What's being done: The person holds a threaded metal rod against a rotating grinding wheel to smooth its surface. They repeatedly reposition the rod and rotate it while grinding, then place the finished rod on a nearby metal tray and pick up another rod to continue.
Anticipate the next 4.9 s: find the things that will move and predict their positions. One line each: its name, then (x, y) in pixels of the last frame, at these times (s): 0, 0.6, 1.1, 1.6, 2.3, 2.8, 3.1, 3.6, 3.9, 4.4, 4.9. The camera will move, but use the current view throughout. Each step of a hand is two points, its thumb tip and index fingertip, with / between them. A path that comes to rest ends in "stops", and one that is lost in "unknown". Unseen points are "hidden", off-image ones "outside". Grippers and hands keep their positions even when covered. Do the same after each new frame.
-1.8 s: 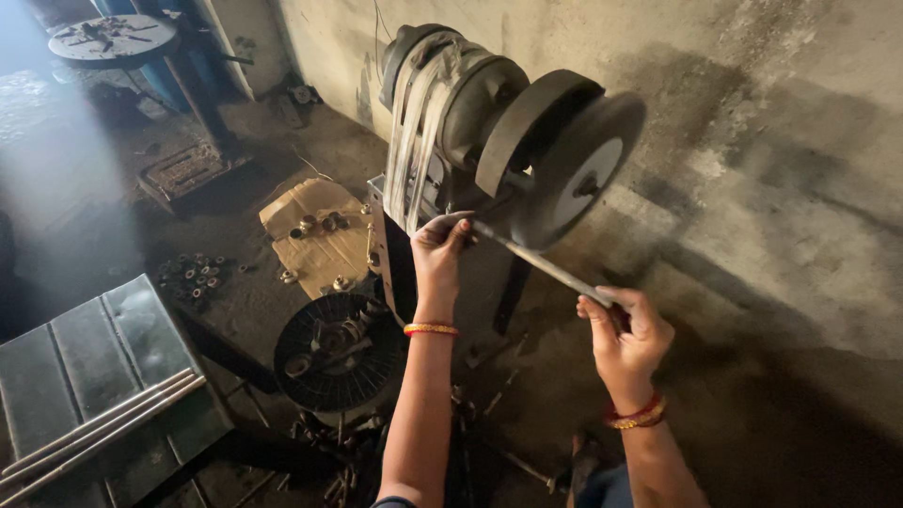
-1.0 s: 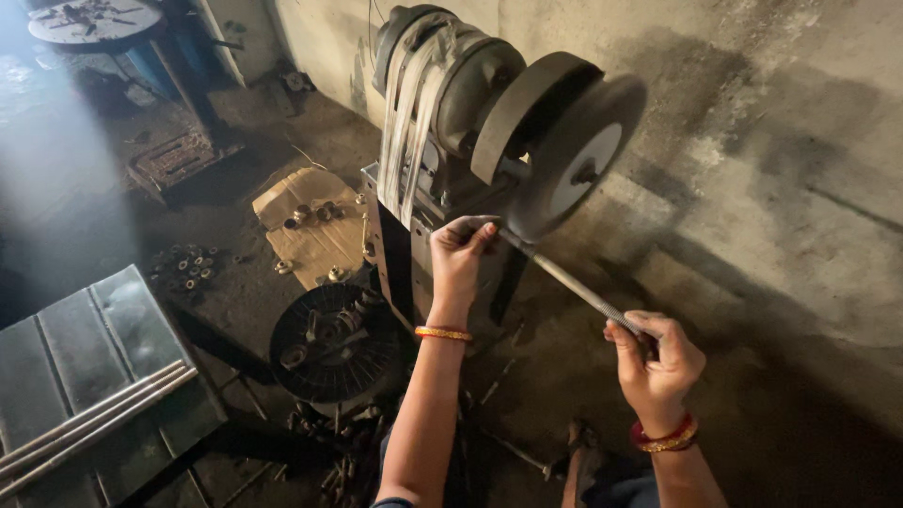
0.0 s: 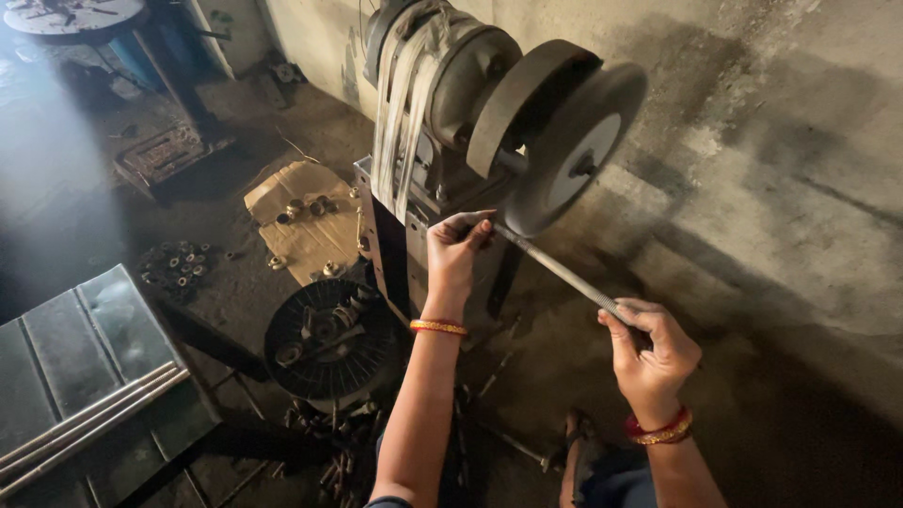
metal rod: (536, 254) (527, 248) (525, 246) (540, 254) (529, 247) (525, 241) (526, 242) (532, 248) (520, 242) (531, 246) (537, 250)
left hand: (489, 221)/(491, 213) (482, 219)/(485, 210) (477, 219)/(479, 210) (492, 226)/(494, 219) (485, 220)/(488, 212) (480, 209)/(482, 206) (482, 215)/(485, 207) (489, 220)/(490, 215) (472, 209)/(474, 207) (492, 215)/(493, 214) (496, 220)/(500, 215)
right hand: (606, 310)/(624, 312) (600, 303)/(614, 311) (596, 293)/(610, 299) (613, 305)/(626, 313) (606, 299)/(615, 291) (591, 294)/(602, 281) (594, 297)/(607, 284) (602, 291)/(610, 288) (576, 287)/(587, 277) (587, 292)/(602, 284) (592, 298)/(611, 293)

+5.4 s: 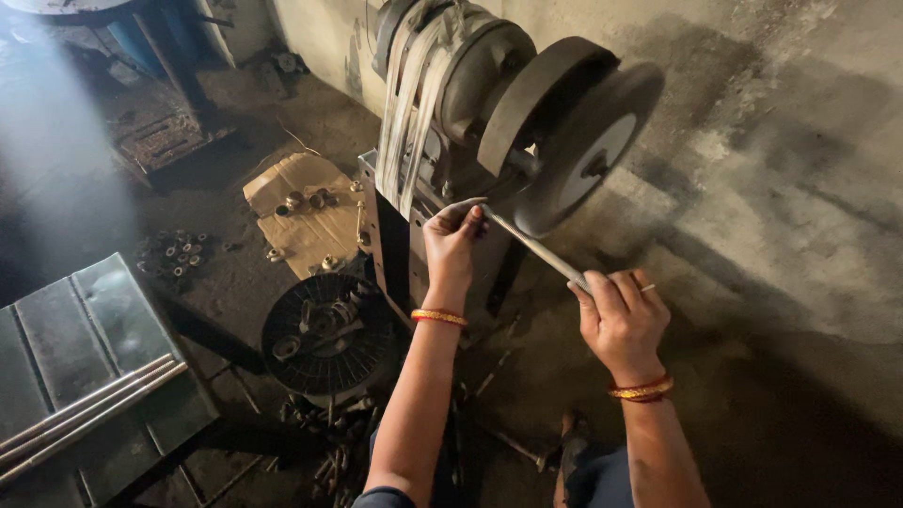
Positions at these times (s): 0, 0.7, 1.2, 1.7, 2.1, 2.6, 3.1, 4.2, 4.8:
metal rod: (523, 238) (524, 237) (543, 248) (527, 236) (539, 244) (531, 237) (527, 234) (539, 241) (531, 235)
left hand: (480, 208)/(482, 200) (484, 208)/(488, 199) (505, 218)/(507, 211) (483, 206)/(486, 200) (497, 214)/(500, 208) (492, 208)/(495, 203) (490, 206)/(492, 203) (506, 213)/(508, 210) (495, 207)/(498, 204)
right hand: (573, 280)/(589, 275) (581, 278)/(592, 273) (604, 294)/(616, 287) (581, 281)/(598, 271) (593, 287)/(610, 285) (582, 289)/(604, 277) (578, 275)/(595, 271) (590, 283)/(607, 281) (579, 276)/(597, 276)

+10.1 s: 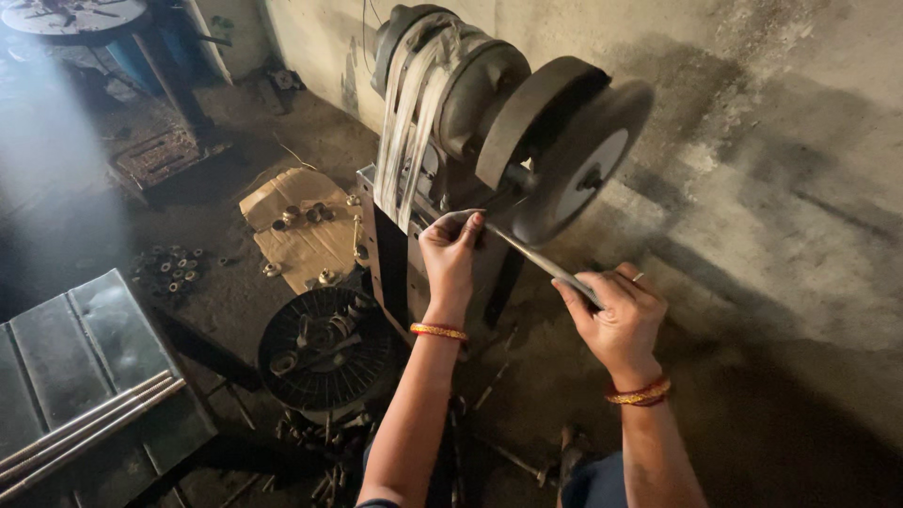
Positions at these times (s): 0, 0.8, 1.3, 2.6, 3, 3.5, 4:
metal rod: (515, 244) (528, 255) (512, 241) (515, 243) (530, 253) (522, 248) (531, 254)
left hand: (480, 215)/(482, 214) (494, 225)/(495, 225) (477, 213)/(479, 213) (477, 213)/(480, 213) (494, 220)/(496, 223) (486, 216)/(488, 217) (495, 220)/(497, 224)
right hand: (558, 279)/(577, 279) (570, 292)/(588, 290) (555, 275)/(574, 275) (560, 278)/(579, 272) (577, 293)/(593, 286) (569, 284)/(585, 278) (577, 291)/(593, 286)

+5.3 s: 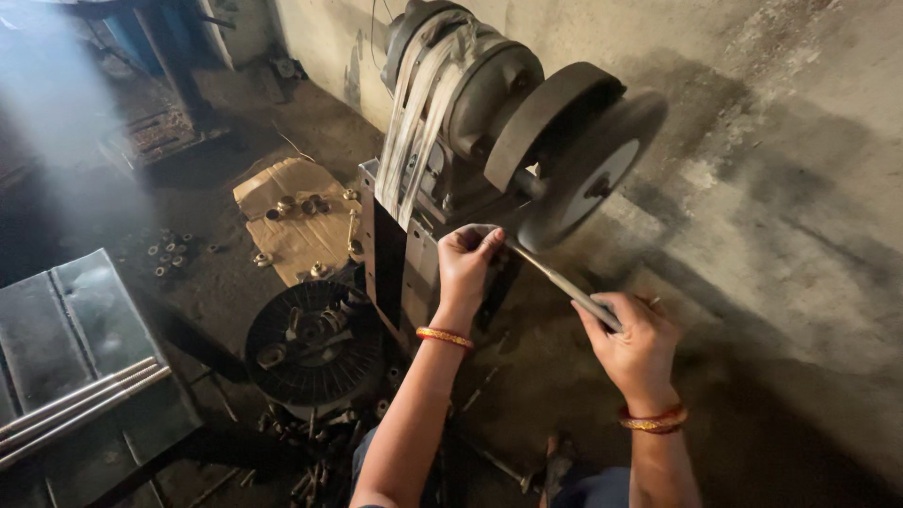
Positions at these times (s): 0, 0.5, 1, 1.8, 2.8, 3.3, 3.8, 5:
metal rod: (536, 264) (519, 248) (522, 252) (533, 261) (533, 262) (531, 260) (518, 251) (529, 257)
left hand: (502, 230)/(503, 231) (485, 215)/(487, 219) (487, 220)/(489, 223) (499, 225)/(500, 231) (499, 227)/(501, 231) (497, 226)/(498, 230) (483, 218)/(486, 223) (490, 223)/(492, 226)
right hand: (576, 302)/(596, 299) (561, 288)/(578, 283) (563, 293)/(581, 288) (572, 298)/(589, 296) (573, 297)/(591, 293) (571, 296)/(590, 291) (558, 287)/(576, 282) (568, 289)/(584, 289)

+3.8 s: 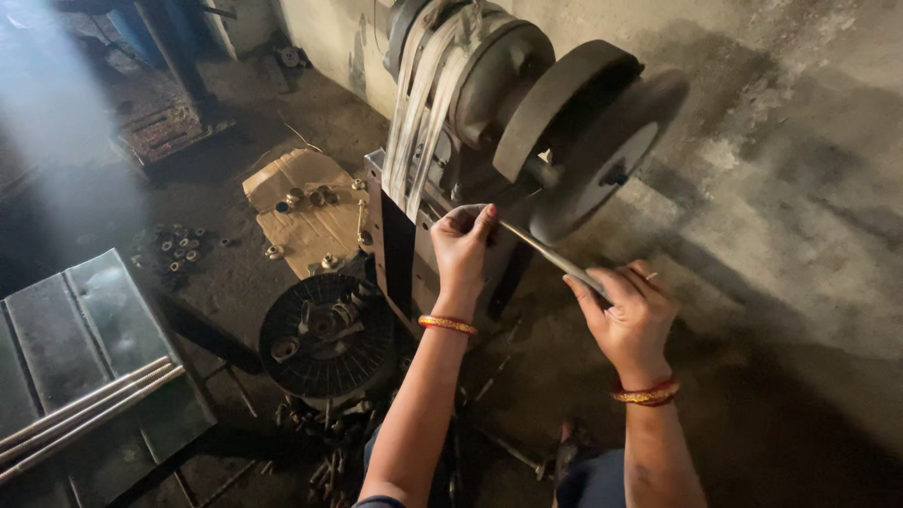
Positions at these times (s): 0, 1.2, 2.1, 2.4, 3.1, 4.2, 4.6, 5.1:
metal rod: (529, 240) (540, 246) (534, 244) (548, 252) (550, 251) (518, 245) (496, 241) (505, 249)
left hand: (492, 207)/(496, 211) (500, 212)/(503, 214) (497, 212)/(499, 219) (511, 218)/(512, 223) (511, 217)/(514, 221) (462, 208)/(464, 206) (431, 204)/(435, 200) (446, 210)/(445, 202)
right hand: (571, 276)/(590, 271) (582, 279)/(598, 277) (575, 278)/(593, 276) (587, 285)/(606, 282) (592, 286)/(606, 285) (591, 294)/(611, 287) (551, 280)/(569, 277) (559, 294)/(581, 287)

